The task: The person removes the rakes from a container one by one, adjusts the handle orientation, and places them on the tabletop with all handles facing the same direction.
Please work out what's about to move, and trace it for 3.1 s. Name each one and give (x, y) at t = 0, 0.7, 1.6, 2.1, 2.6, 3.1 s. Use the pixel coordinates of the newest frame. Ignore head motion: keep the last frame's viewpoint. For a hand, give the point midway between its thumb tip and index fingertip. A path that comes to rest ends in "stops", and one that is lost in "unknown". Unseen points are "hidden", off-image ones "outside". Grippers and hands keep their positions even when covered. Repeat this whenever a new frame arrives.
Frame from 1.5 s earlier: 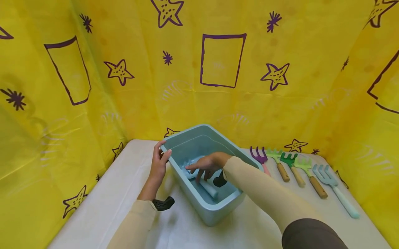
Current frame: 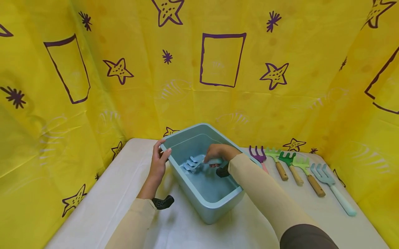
light blue toy rake: (203, 162) (203, 155) (237, 137) (259, 155) (273, 183) (273, 203)
right hand: (203, 165) (204, 158) (238, 139) (260, 158) (270, 184) (273, 208)

